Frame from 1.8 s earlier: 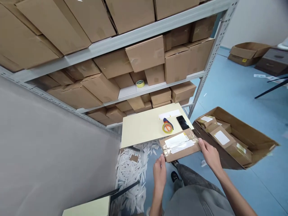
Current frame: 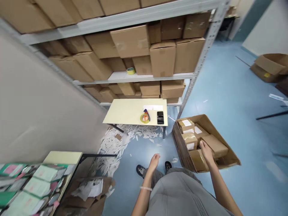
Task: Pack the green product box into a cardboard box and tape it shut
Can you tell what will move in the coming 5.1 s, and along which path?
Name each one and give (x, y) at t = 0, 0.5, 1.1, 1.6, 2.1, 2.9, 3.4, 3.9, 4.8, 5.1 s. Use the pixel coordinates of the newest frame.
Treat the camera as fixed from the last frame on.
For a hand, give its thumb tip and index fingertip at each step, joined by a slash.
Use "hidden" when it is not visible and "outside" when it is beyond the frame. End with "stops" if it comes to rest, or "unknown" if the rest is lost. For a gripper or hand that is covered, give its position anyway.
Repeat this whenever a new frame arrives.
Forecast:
taped cardboard parcel with white label: (215, 146) hidden hidden hidden hidden hidden hidden hidden (129, 105) hidden
green product box: hidden outside outside outside outside outside outside (56, 120) (108, 102) (117, 107)
mint green bottle with steel lid: hidden hidden hidden hidden hidden hidden hidden hidden (111, 102) (118, 108)
right hand: (201, 141)/(199, 140) (145, 126)/(145, 124) (81, 153)/(87, 148) (38, 168)/(47, 163) outside outside outside (55, 127)/(65, 112) (106, 106)/(113, 102) (115, 109)/(120, 106)

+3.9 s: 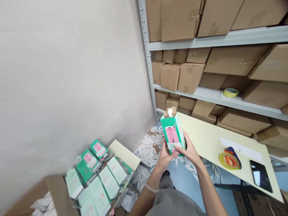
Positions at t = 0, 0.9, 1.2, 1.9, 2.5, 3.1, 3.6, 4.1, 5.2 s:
green product box: (173, 134) (203, 119) (205, 127) (209, 131) (212, 128) (219, 124) (216, 121) (243, 113) (243, 113)
mint green bottle with steel lid: hidden (204, 124) (203, 132) (206, 136) (206, 135) (214, 115) (206, 115) (209, 125) (211, 115)
right hand: (175, 145)/(180, 127) (200, 128)/(205, 125) (200, 133)/(205, 130) (206, 141)/(208, 133) (207, 140)/(206, 129) (210, 134)/(214, 129) (209, 130)/(213, 124) (221, 132)/(221, 126) (219, 120)/(208, 123)

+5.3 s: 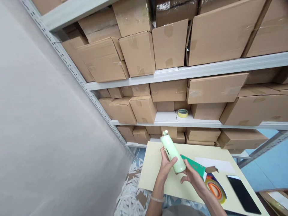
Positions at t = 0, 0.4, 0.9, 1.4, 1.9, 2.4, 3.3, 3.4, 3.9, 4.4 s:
mint green bottle with steel lid: (173, 154) (178, 153) (171, 152) (177, 157) (176, 152) (179, 152) (182, 149) (182, 150) (188, 153) (187, 159)
left hand: (177, 157)/(167, 146) (172, 156)/(175, 150) (172, 153)/(169, 147) (169, 148)/(179, 152) (179, 162)/(175, 152) (187, 166)/(177, 152) (186, 165)/(177, 150) (185, 165)/(177, 150) (188, 170)/(178, 148) (193, 177)/(184, 153)
right hand: (182, 161)/(177, 159) (187, 161)/(179, 163) (188, 159)/(181, 157) (173, 161)/(176, 148) (185, 152)/(182, 157) (184, 153)/(181, 158) (184, 155)/(180, 149) (184, 155)/(180, 150) (190, 152)/(185, 154) (193, 153)/(185, 156)

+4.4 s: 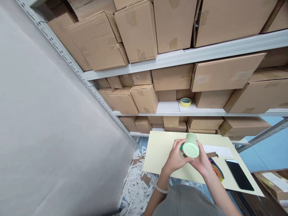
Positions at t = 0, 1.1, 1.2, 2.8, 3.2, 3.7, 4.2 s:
green product box: (208, 155) (208, 155) (208, 155) (173, 150) (174, 150) (175, 152) (179, 152)
mint green bottle with steel lid: (191, 146) (187, 161) (189, 161) (182, 151) (178, 158) stops
left hand: (196, 162)/(188, 141) (191, 176)/(188, 159) (191, 176)/(188, 159) (183, 165)/(176, 152) (179, 164)/(176, 153) (178, 156)/(175, 153) unknown
right hand: (197, 140)/(188, 144) (185, 162)/(186, 150) (186, 161)/(188, 150) (182, 152)/(183, 143) (178, 162)/(176, 153) (182, 159)/(173, 156) (182, 157)/(178, 157)

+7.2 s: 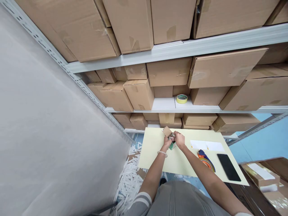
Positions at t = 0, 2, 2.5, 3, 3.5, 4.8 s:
left hand: (174, 137)/(171, 135) (175, 138)/(172, 135) (175, 140)/(172, 135) (174, 143)/(175, 133) (179, 146)/(174, 133) (176, 141)/(175, 134)

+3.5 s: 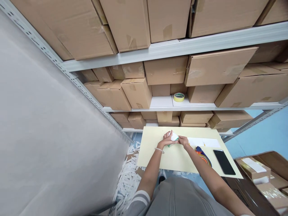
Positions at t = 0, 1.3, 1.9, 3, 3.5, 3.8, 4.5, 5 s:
green product box: (174, 138) (172, 139) (171, 139) (162, 134) (147, 129) (149, 129) (146, 127) (146, 127)
left hand: (177, 143)/(172, 131) (174, 138)/(173, 132) (173, 141)/(175, 135) (161, 138)/(165, 129) (144, 129)/(148, 124) (145, 132)/(148, 124) (106, 185)/(89, 183) unknown
right hand: (175, 137)/(175, 136) (173, 135)/(175, 138) (173, 137)/(174, 139) (161, 135)/(160, 133) unknown

